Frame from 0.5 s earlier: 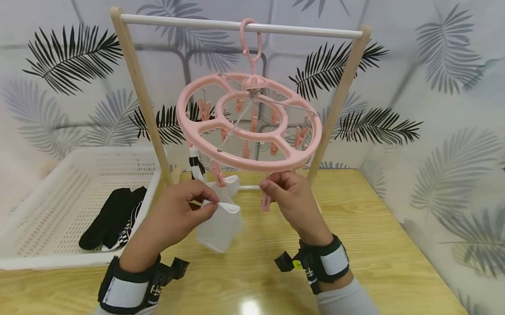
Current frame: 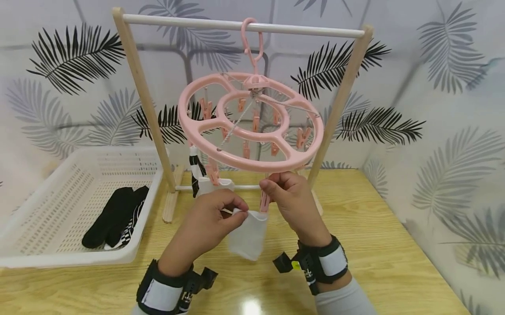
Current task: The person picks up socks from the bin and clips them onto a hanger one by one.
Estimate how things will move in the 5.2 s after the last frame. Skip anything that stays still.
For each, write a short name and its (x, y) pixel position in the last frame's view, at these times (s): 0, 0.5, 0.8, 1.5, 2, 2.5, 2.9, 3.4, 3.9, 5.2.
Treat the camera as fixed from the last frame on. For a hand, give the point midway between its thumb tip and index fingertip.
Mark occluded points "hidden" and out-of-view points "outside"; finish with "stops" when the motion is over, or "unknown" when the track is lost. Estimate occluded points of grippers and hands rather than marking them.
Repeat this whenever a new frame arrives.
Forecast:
white sock: (249, 234) (257, 235) (257, 236) (257, 233) (250, 234) (254, 230) (256, 228) (256, 227) (258, 228) (226, 215)
left hand: (249, 209) (257, 209) (259, 208) (259, 203) (259, 201) (256, 197) (249, 190) (266, 165) (258, 165) (245, 164)

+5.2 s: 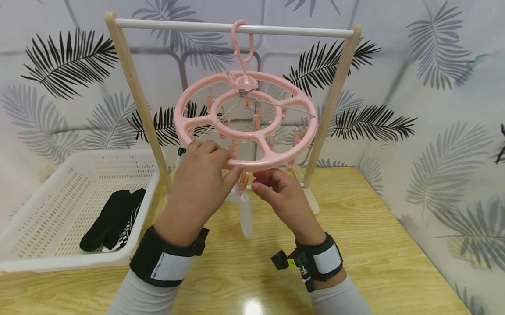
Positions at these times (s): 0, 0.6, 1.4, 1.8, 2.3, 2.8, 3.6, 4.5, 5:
black sock: (107, 219) (107, 219) (107, 219) (107, 219) (107, 219) (107, 219) (107, 219) (107, 219) (124, 219)
left hand: (239, 163) (232, 167) (217, 168) (213, 167) (209, 165) (208, 163) (198, 155) (142, 168) (143, 194)
right hand: (254, 179) (274, 174) (281, 169) (271, 177) (264, 181) (259, 184) stops

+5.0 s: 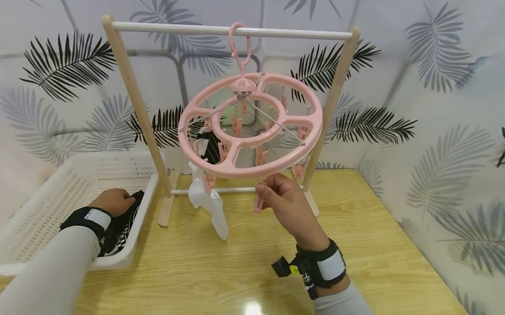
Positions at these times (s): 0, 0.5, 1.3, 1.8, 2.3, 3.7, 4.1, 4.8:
black sock: (121, 223) (119, 226) (116, 221) (127, 200) (139, 194) (242, 240) (248, 244) (246, 239)
left hand: (142, 196) (137, 206) (135, 192) (140, 166) (151, 160) (243, 205) (247, 205) (246, 202)

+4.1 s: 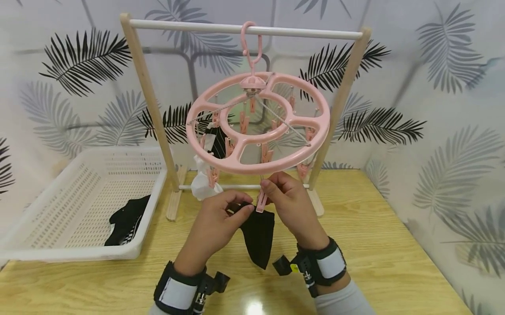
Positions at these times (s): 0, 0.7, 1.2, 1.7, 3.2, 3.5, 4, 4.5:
pink round clip hanger: (257, 118) (256, 118) (257, 118) (257, 117) (250, 119) (249, 120) stops
black sock: (258, 235) (256, 230) (258, 228) (251, 226) (224, 214) stops
left hand: (255, 201) (254, 197) (250, 192) (240, 176) (239, 162) (233, 159) (222, 157) (218, 156)
right hand: (263, 183) (260, 184) (260, 183) (258, 183) (255, 183) (257, 184) (271, 190) (291, 166)

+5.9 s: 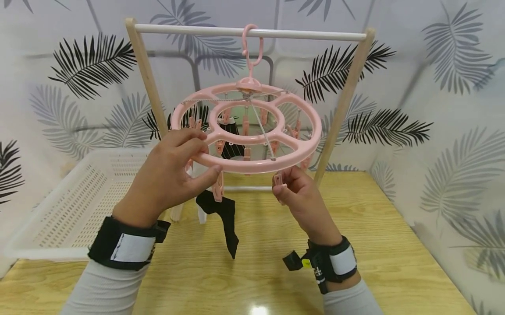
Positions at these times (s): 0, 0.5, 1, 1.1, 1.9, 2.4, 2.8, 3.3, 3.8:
pink round clip hanger: (246, 124) (246, 123) (243, 122) (243, 123) (242, 123) (244, 123) (247, 123) (259, 121) (260, 120)
left hand: (218, 160) (215, 164) (213, 163) (213, 163) (215, 162) (214, 165) (213, 165) (204, 161) (170, 148)

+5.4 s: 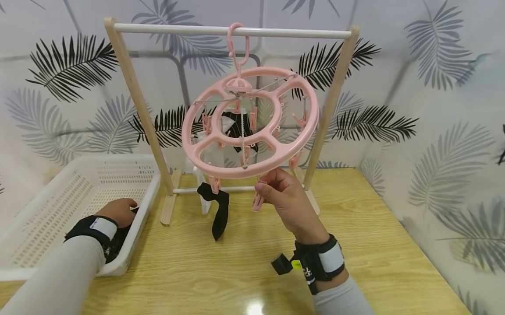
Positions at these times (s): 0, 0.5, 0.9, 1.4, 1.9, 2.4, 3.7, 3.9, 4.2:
black sock: (122, 233) (122, 231) (125, 217) (132, 186) (170, 203) (227, 229) (242, 241) (241, 241) (245, 237)
left hand: (144, 207) (144, 208) (150, 194) (149, 164) (187, 180) (236, 207) (256, 206) stops

